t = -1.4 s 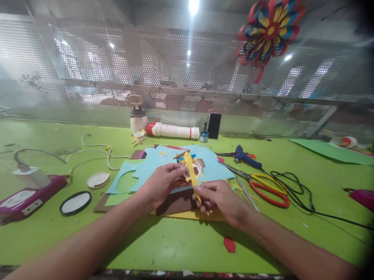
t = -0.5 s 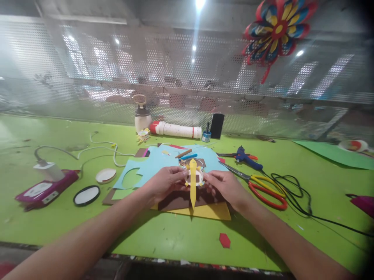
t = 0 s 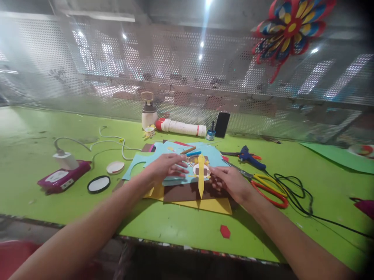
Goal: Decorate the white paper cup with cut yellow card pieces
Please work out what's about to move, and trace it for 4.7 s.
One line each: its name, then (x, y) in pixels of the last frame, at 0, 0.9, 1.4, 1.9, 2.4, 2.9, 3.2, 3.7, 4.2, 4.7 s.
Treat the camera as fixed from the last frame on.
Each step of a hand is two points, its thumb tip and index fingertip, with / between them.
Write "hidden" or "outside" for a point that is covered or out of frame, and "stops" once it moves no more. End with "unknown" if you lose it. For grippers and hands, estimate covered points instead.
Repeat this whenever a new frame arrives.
white cup piece with yellow card figure: (202, 172) (192, 185) stops
white paper cup ring with red trim: (115, 167) (115, 167) (115, 167) (115, 167) (115, 167) (115, 167) (115, 167) (119, 161) (174, 165) (155, 160)
left hand: (186, 156)/(185, 160) (174, 144)/(171, 140) (185, 156)/(183, 150) (178, 155)/(178, 152) (180, 155)/(182, 151) (123, 165)/(121, 154) (122, 172)/(124, 156) (125, 167)/(126, 149) (179, 168)/(179, 148) (156, 157)/(155, 145)
right hand: (208, 168)/(211, 178) (196, 176)/(209, 190) (230, 141)/(230, 151) (243, 143)/(242, 150) (224, 158)/(222, 154) (225, 157)/(222, 158) (224, 159)/(221, 160) (221, 161)/(218, 161) (221, 160)/(217, 162) (218, 161)/(216, 163)

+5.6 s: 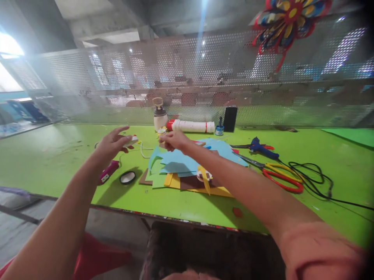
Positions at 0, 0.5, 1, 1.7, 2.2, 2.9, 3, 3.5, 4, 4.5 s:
white paper cup ring with red trim: (132, 140) (168, 144) (205, 153) (210, 157) (211, 156) (214, 162) stops
left hand: (134, 137)/(130, 128) (170, 137)/(170, 134) (205, 143)/(209, 149) (210, 147)/(215, 153) unknown
right hand: (158, 141)/(158, 141) (240, 127)/(240, 127) (206, 161)/(206, 144) (205, 167)/(211, 151) (207, 165)/(211, 153) (209, 167)/(213, 158) (209, 168)/(213, 159) (207, 170)/(211, 161) (207, 169)/(209, 162) (208, 167)/(211, 160)

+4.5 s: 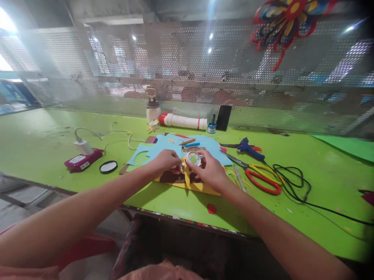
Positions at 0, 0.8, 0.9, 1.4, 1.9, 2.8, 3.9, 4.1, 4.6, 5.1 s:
white cup piece with yellow card figure: (186, 169) (188, 159) (188, 160) (186, 159) (185, 159) (184, 157) (183, 155) (183, 152) stops
left hand: (183, 165)/(180, 163) (188, 160)/(188, 159) (188, 160)/(189, 158) (189, 158)/(189, 159) (188, 160)/(191, 161) (187, 160)/(188, 161) (187, 159)/(188, 158) (186, 158)/(189, 156) stops
right hand: (189, 162)/(194, 156) (193, 160)/(196, 149) (192, 160)/(195, 149) (192, 159)/(195, 150) (192, 161)/(197, 148) (191, 167)/(191, 155) (191, 167)/(190, 155) (191, 167)/(187, 151) stops

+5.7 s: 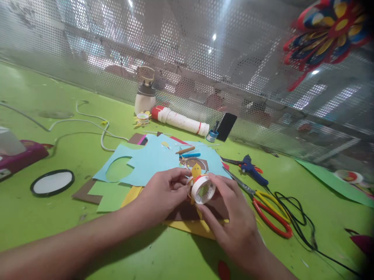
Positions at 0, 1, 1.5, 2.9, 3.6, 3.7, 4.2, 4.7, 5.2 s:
white cup piece with yellow card figure: (196, 176) (197, 180) (198, 181) (199, 181) (201, 182) (201, 183) (204, 188) (202, 191) (198, 190)
white paper cup ring with red trim: (203, 189) (205, 196) (205, 196) (206, 196) (207, 200) (207, 201) (209, 209) (206, 211) (203, 206)
left hand: (196, 187)/(198, 180) (200, 189)/(199, 185) (202, 191)/(199, 185) (205, 194)/(202, 187) (198, 197)/(203, 191) (198, 198)/(204, 191) (203, 205)/(206, 199) (203, 205)/(206, 204) (202, 203)/(205, 199)
right hand: (205, 203)/(209, 176) (198, 205)/(209, 184) (198, 204)/(208, 184) (199, 203)/(210, 185) (196, 202)/(206, 182) (197, 203)/(205, 181) (199, 201)/(205, 203) (206, 191)/(208, 207) (212, 200)/(210, 182)

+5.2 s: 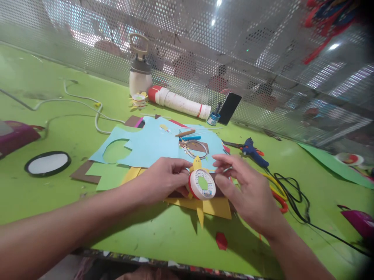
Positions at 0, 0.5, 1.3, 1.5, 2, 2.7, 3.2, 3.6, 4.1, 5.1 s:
white cup piece with yellow card figure: (197, 169) (194, 181) (194, 183) (194, 183) (191, 183) (191, 185) (189, 187) (190, 187) (187, 190) (191, 184)
white paper cup ring with red trim: (202, 184) (203, 184) (201, 176) (200, 175) (197, 182) (197, 183) (196, 185) (196, 186) (194, 189) (198, 183)
left hand: (201, 181)/(205, 178) (199, 182)/(205, 181) (198, 178)/(203, 178) (197, 176)/(201, 178) (194, 179)/(200, 178) (195, 178)/(198, 181) (194, 180)/(198, 182) (196, 181)/(199, 181) (193, 182)/(196, 183) (198, 176)/(196, 167)
right hand: (212, 178)/(210, 162) (204, 195)/(197, 169) (205, 184)/(202, 163) (205, 183)/(202, 163) (199, 191)/(194, 168) (202, 192)/(195, 174) (200, 192)/(195, 176) (199, 194)/(194, 178) (199, 198)/(191, 183) (200, 189)/(195, 175)

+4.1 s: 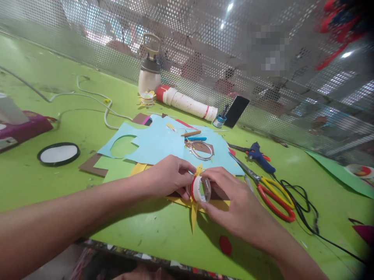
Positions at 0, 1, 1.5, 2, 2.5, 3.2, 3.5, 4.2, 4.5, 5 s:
white cup piece with yellow card figure: (193, 190) (197, 184) (200, 177) (199, 177) (199, 181) (196, 184) (196, 185) (197, 185) (197, 184) (198, 178)
white paper cup ring with red trim: (200, 189) (204, 183) (207, 177) (207, 178) (207, 181) (204, 181) stops
left hand: (199, 182)/(202, 184) (205, 176)/(203, 167) (204, 185)/(208, 170) (201, 180)/(206, 169) (205, 179)/(207, 171) (204, 181)/(202, 171) (206, 185)/(204, 175) (204, 185)/(204, 174) (203, 185)/(205, 174) (207, 182)/(201, 167)
right hand: (205, 199)/(198, 182) (206, 190)/(202, 175) (208, 185)/(206, 171) (206, 185)/(205, 170) (206, 186)/(204, 174) (203, 189)/(203, 174) (204, 189)/(203, 176) (204, 190)/(202, 177) (202, 188)/(202, 177) (202, 191)/(201, 177)

